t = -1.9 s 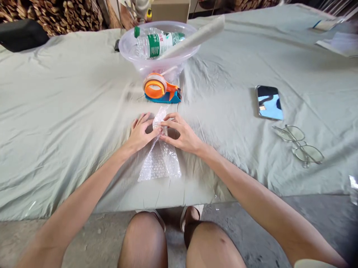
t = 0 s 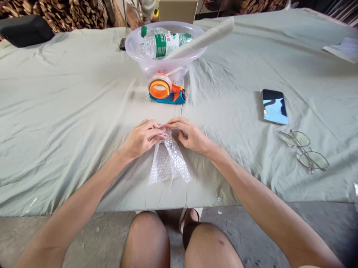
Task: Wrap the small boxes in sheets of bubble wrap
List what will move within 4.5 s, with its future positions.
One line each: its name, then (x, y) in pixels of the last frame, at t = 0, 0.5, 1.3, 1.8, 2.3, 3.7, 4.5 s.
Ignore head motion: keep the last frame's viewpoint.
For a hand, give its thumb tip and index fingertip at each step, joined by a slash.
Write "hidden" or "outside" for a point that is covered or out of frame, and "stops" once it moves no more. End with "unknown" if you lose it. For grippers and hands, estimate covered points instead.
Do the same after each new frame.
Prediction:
sheet of bubble wrap: (168, 158) (170, 152) (170, 148) (164, 138) (167, 132) (171, 137) (169, 138)
left hand: (164, 135)/(166, 133) (161, 141)/(168, 129) (166, 137)/(167, 137) (171, 136)/(165, 132) (170, 136)/(158, 115) (168, 140)/(173, 126) (169, 144)/(171, 128)
right hand: (179, 135)/(163, 129) (170, 139)/(162, 126) (167, 141)/(168, 134) (165, 142)/(169, 134) (167, 138)/(175, 135) (168, 133)/(165, 126) (168, 143)/(167, 134)

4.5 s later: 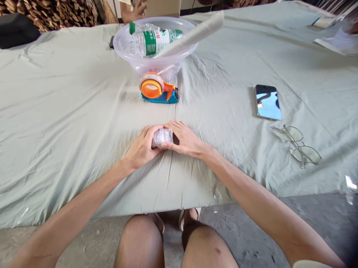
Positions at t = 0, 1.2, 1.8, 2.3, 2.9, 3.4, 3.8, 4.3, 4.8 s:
sheet of bubble wrap: (162, 138) (168, 147) (167, 148) (168, 146) (162, 136) (165, 137) (165, 137) (164, 138) (162, 138)
piece of clear tape: (215, 195) (215, 195) (215, 195) (215, 197) (178, 99) (167, 114) (165, 117) (163, 124) (163, 126)
left hand: (163, 144)/(164, 127) (167, 152)/(168, 142) (168, 156)/(166, 145) (169, 157)/(163, 144) (164, 142)/(161, 132) stops
right hand: (160, 144)/(160, 134) (190, 122)/(173, 118) (206, 224)/(220, 203) (228, 206)/(219, 209) (171, 94)/(179, 96) (166, 114)/(169, 113) (168, 116)/(167, 118) (165, 120)/(165, 124) (166, 124)/(164, 127)

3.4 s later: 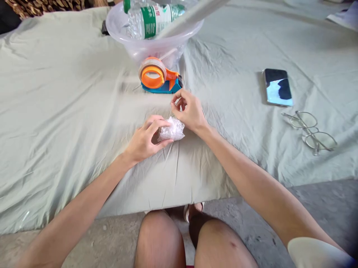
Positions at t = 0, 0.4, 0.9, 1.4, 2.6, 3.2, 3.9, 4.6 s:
piece of clear tape: (172, 106) (170, 108) (169, 115) (169, 118) (168, 110) (176, 102) (168, 113) (164, 119)
left hand: (171, 138)/(169, 126) (172, 139)/(169, 126) (172, 138)/(169, 126) (171, 137)/(169, 125) (169, 136)/(170, 128) (168, 134)/(172, 132) (168, 137)/(171, 125) (170, 125)/(163, 123)
right hand: (170, 105)/(174, 104) (173, 107)/(172, 109) (171, 111)/(171, 116) (172, 116)/(170, 119) (166, 107)/(174, 109) (168, 99)/(182, 105) (163, 108)/(173, 111) (160, 120)/(167, 119)

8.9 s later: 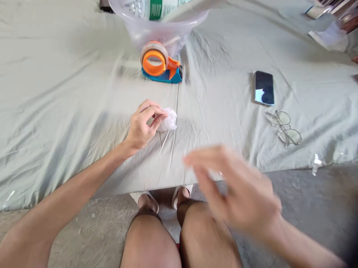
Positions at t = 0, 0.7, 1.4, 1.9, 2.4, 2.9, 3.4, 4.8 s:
piece of clear tape: hidden hidden (198, 82) (217, 168) (218, 169) (218, 168) hidden (216, 182)
left hand: (168, 111)/(164, 116) (174, 122)/(170, 103) (169, 123)/(177, 109) (170, 124)/(175, 109) (170, 123)/(174, 109) (172, 124)/(175, 108) (169, 123)/(170, 107) (148, 113)/(150, 122)
right hand: (197, 169)/(179, 165) (170, 113)/(168, 116) (225, 65)/(206, 81) (220, 179)/(212, 180) (221, 180)/(214, 183) (224, 190)/(221, 198) (185, 97)/(167, 91) (174, 117)/(160, 119)

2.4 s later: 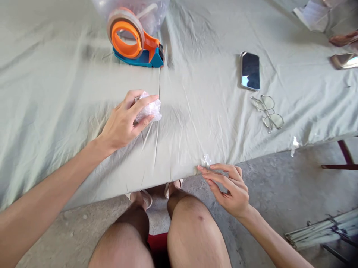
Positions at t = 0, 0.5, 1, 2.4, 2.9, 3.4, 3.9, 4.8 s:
sheet of bubble wrap: (148, 108) (149, 108) (144, 111) (141, 116) (147, 113) (145, 112) (147, 109) (149, 108)
small white and red box: hidden hidden hidden (143, 92) (145, 92) (145, 92) (145, 92) (159, 73)
piece of clear tape: (206, 161) (205, 159) hidden (202, 177) (202, 177) (202, 177) (202, 177) hidden
left hand: (151, 116)/(155, 99) (152, 117)/(155, 98) (146, 116)/(146, 96) (114, 105)/(126, 117) (130, 102)/(133, 90) (127, 104)/(135, 88) (139, 110)/(135, 86) (138, 107)/(131, 83)
right hand: (209, 173)/(201, 177) (212, 182)/(209, 190) (160, 82)/(141, 76) (152, 109)/(138, 112) (165, 83)/(159, 95) (154, 82)/(148, 85) (153, 86)/(145, 67) (155, 76)/(155, 62)

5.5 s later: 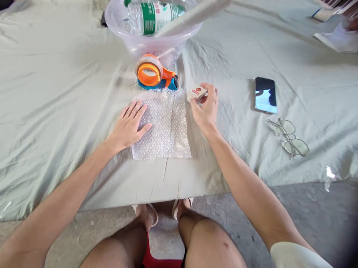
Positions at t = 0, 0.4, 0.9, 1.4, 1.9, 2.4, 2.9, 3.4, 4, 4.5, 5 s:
sheet of bubble wrap: (162, 124) (162, 124) (160, 132) stops
small white and red box: (197, 95) (196, 98) (196, 98) (196, 98) (193, 98) (168, 110) (157, 118) stops
left hand: (150, 124)/(147, 106) (146, 118)/(147, 107) (145, 126)/(148, 110) (150, 126)/(146, 105) (145, 121)/(146, 106) (141, 119)/(145, 106) (132, 114)/(143, 103) (123, 105)/(131, 99) (133, 112)/(137, 104) (141, 120)/(134, 109) (143, 120)/(138, 100)
right hand: (191, 97)/(196, 86) (197, 95)/(190, 81) (169, 121)/(164, 111) (167, 122)/(166, 106) (185, 101)/(188, 83) (163, 117)/(164, 99) (157, 125)/(155, 111) (183, 102)/(170, 93) (160, 126)/(155, 111) (179, 101)/(177, 100) (173, 113)/(173, 98)

